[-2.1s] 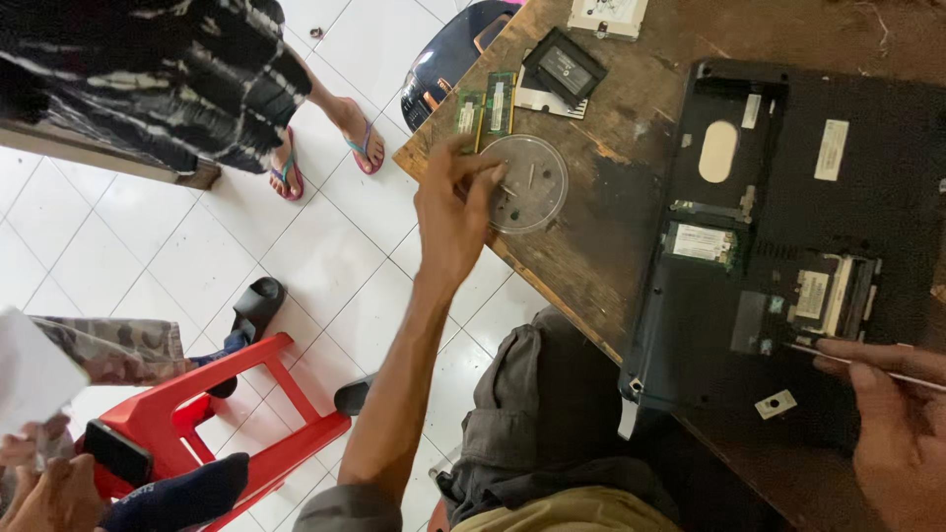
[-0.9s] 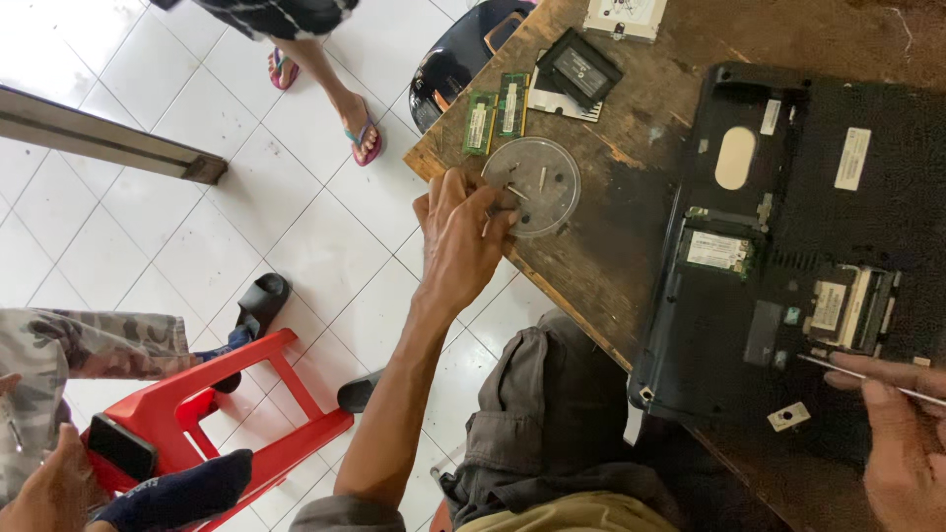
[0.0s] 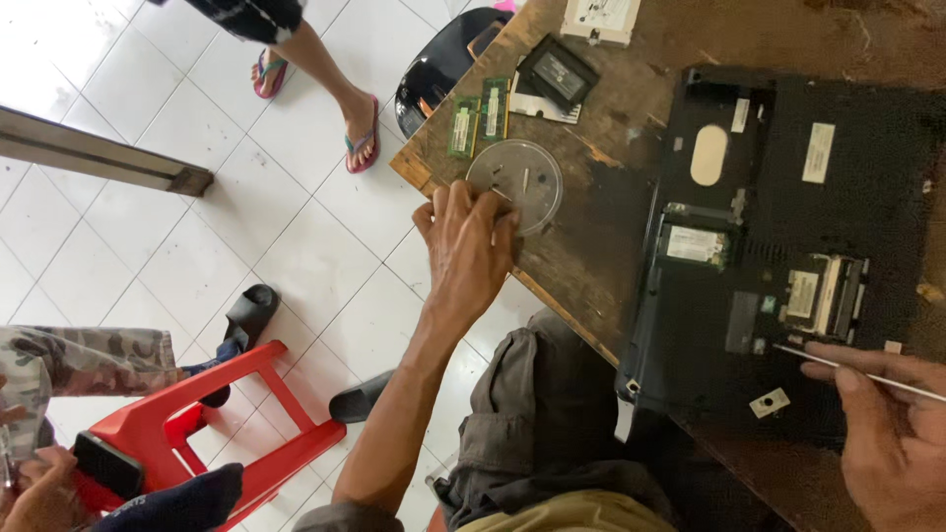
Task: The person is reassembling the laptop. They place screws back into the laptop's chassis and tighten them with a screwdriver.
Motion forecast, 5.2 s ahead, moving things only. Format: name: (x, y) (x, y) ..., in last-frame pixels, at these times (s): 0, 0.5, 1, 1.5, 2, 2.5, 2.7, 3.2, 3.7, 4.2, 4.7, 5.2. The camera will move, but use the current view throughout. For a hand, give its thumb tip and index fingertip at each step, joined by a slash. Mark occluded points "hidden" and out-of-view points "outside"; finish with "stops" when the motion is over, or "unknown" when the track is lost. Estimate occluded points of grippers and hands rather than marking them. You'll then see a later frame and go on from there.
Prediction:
long thin screwdriver with grey-black handle: (884, 380) (919, 385) outside outside outside outside outside outside outside outside outside outside
tiny black screw: hidden hidden hidden (777, 362) (779, 342) (782, 348) (773, 343) (787, 361) (777, 356) (770, 342) (755, 347) hidden
left hand: (512, 223)/(504, 224) (505, 215)/(498, 223) (685, 321)/(680, 319) (763, 365)/(760, 348) (766, 345)/(767, 324) (770, 351)/(769, 331) (763, 348)/(770, 325) (776, 364)/(769, 367) (764, 357)/(770, 357) (747, 332)/(758, 360) (749, 336)/(759, 366) (709, 348)/(708, 356)
right hand: (844, 371)/(819, 353) (875, 375)/(847, 358) outside (945, 438)/(941, 423) (933, 406)/(920, 396) (913, 392)/(926, 391) (932, 411)/outside outside outside outside (915, 471)/(915, 456) outside

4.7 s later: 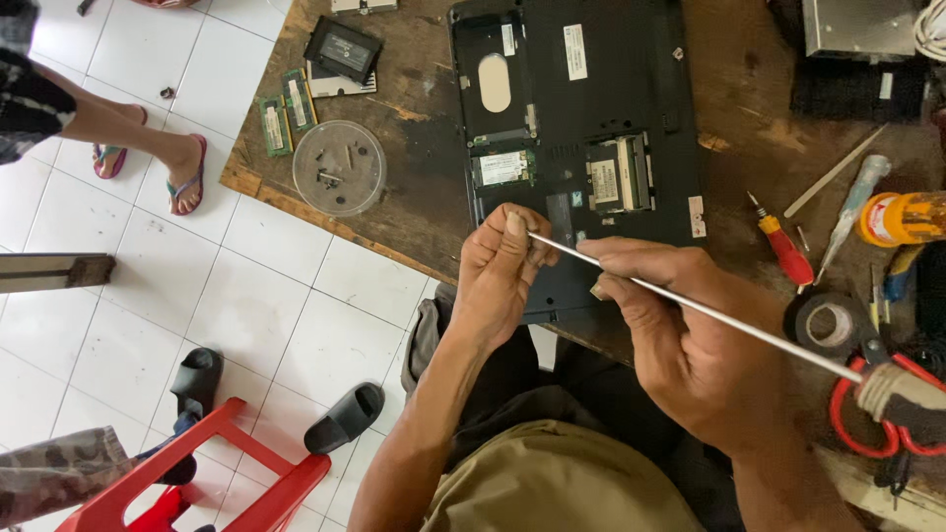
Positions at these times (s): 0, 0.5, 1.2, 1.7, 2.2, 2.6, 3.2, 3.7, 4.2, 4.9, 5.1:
long thin screwdriver with grey-black handle: (761, 334) (866, 134) (720, 183) stops
small red and yellow screwdriver: (783, 248) (783, 248) (793, 235) (675, 287) (623, 281) (623, 279) (621, 276) (655, 302) (646, 352) (806, 299) (821, 234)
left hand: (517, 224)/(539, 248) (499, 248)/(502, 256) (529, 263)/(527, 248) (568, 270)/(574, 239) (561, 270)/(576, 233) (556, 274)/(584, 236) (553, 277)/(590, 242) (578, 285)/(586, 277) (562, 291)/(558, 297) (629, 334)/(642, 332) (604, 333)/(603, 326)
right hand: (610, 282)/(608, 269) (841, 236)/(842, 222) (778, 248)/(803, 240) (677, 305)/(662, 281) (642, 308)/(626, 289) (643, 306)/(624, 292) (615, 289)/(620, 288) (651, 305)/(645, 292) (641, 363)/(626, 345) (797, 308)/(792, 295) (817, 255)/(819, 252)

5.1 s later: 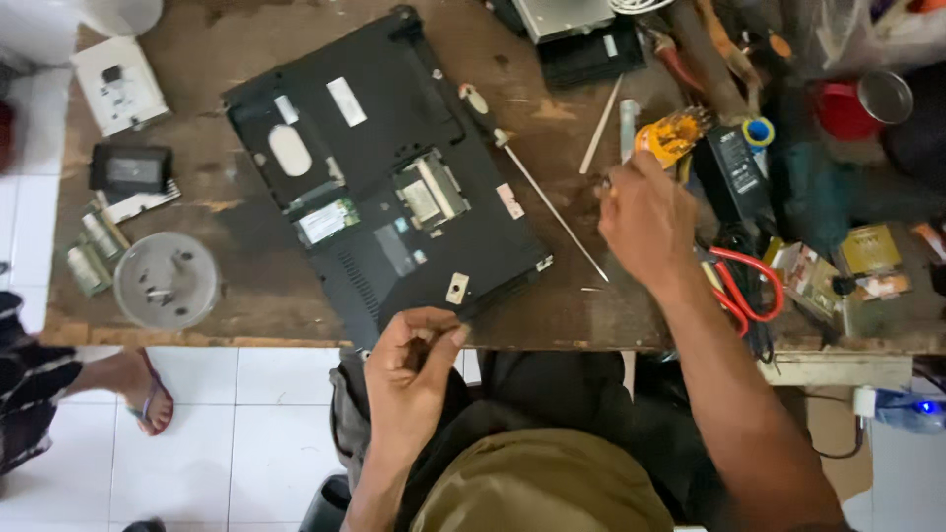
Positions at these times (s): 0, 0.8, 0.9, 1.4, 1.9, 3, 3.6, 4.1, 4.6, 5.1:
small red and yellow screwdriver: (606, 183) (514, 351) (506, 370) hidden hidden (148, 257) (347, 339) (443, 343) (472, 335) (442, 316)
small silver screwdriver bit: (174, 267) (174, 267) (174, 267) (174, 267) (174, 267) hidden (283, 348) (381, 336) (420, 320) (393, 312)
left hand: (457, 337)/(454, 331) (440, 388)/(446, 385) (438, 400)/(440, 392) (388, 419)/(393, 405) (258, 425)/(264, 413) (178, 427)/(217, 433) (263, 347)/(299, 343) (361, 335)/(390, 338) (400, 325)/(420, 339) (375, 323)/(386, 316)
right hand: (612, 201)/(614, 197) (470, 355)/(466, 353) (458, 371)/(456, 370) (523, 326)/(527, 318) (406, 201)/(402, 191) (139, 284)/(154, 275) (296, 350)/(291, 342) (397, 344)/(391, 332) (435, 331)/(433, 320) (406, 312)/(410, 314)

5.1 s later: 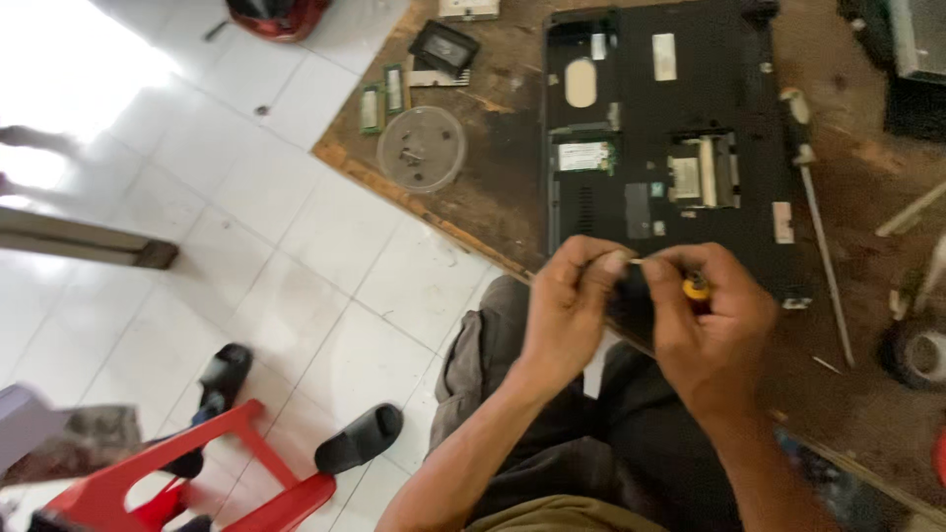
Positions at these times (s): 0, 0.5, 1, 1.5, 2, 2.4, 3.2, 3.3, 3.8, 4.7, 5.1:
small red and yellow screwdriver: (695, 288) (653, 259) (638, 259) (687, 292) (694, 276) (713, 267) (703, 258) (707, 263) (676, 283) (636, 284) (641, 287)
small silver screwdriver bit: (636, 262) (590, 243) (612, 250) (624, 271) (613, 260) (620, 264) (636, 255) (638, 254) (625, 278) hidden hidden
left hand: (615, 261)/(624, 262) (573, 244)/(579, 247) (590, 254)/(594, 264) (597, 265)/(611, 268) (589, 264)/(600, 262) (603, 269)/(601, 266) (645, 274)/(644, 245) (642, 283)/(636, 234) (597, 315)/(573, 249) (613, 316)/(607, 259) (613, 304)/(624, 281)
right hand: (656, 265)/(655, 271) (630, 266)/(631, 243) (636, 278)/(625, 242) (665, 304)/(670, 276) (684, 295)/(690, 265) (699, 273)/(699, 261) (684, 271)/(690, 240) (686, 273)/(694, 238) (663, 296)/(656, 268) (626, 301)/(613, 275) (616, 288)/(650, 298)

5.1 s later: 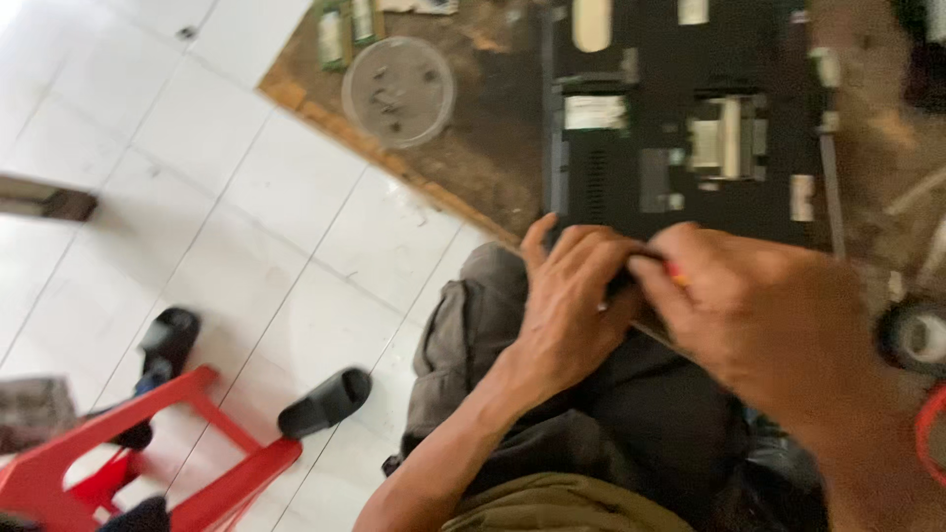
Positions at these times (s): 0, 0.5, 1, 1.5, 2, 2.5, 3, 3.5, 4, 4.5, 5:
small red and yellow screwdriver: (674, 272) (670, 271) (672, 265) (669, 268) (666, 271) (663, 274) (662, 267) (664, 268) (674, 267) (677, 270) (656, 277)
right hand: (643, 272)/(683, 285) (640, 279)/(675, 264) (648, 277)/(671, 262) (646, 275)/(688, 301) (632, 279)/(675, 269) (638, 291)/(662, 266) (664, 290)/(682, 263) (656, 290)/(694, 274) (653, 268)/(728, 299) (630, 278)/(736, 316) (652, 281)/(682, 297)

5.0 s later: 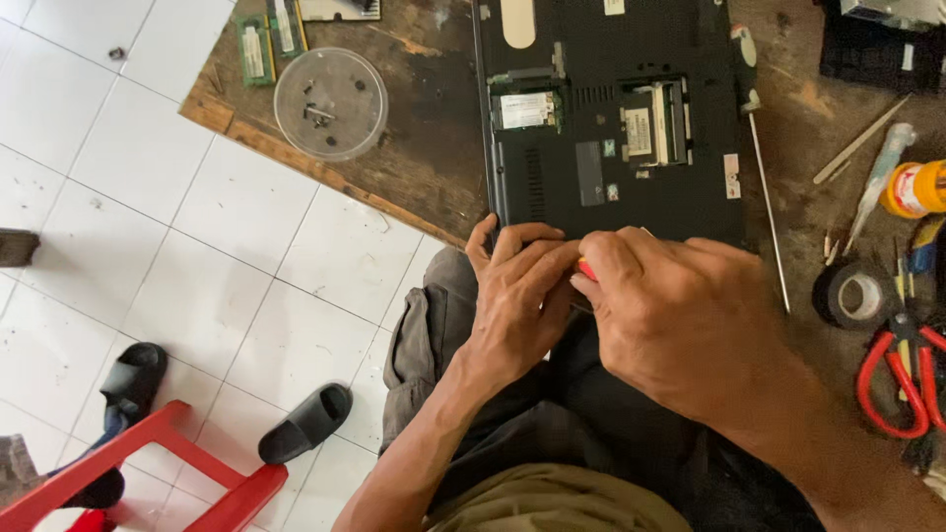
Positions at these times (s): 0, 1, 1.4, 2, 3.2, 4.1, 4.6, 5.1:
small red and yellow screwdriver: (587, 267) (609, 253) (608, 256) (600, 254) (252, 508) hidden hidden hidden
left hand: (569, 270)/(587, 254) (589, 278)/(586, 256) (577, 262)/(584, 255) (573, 266)/(583, 258) (511, 302)/(501, 251) (518, 303)/(503, 249) stops
right hand: (585, 271)/(611, 284) (586, 274)/(596, 241) (592, 274)/(599, 250) (582, 270)/(596, 229) outside/(200, 462) unknown

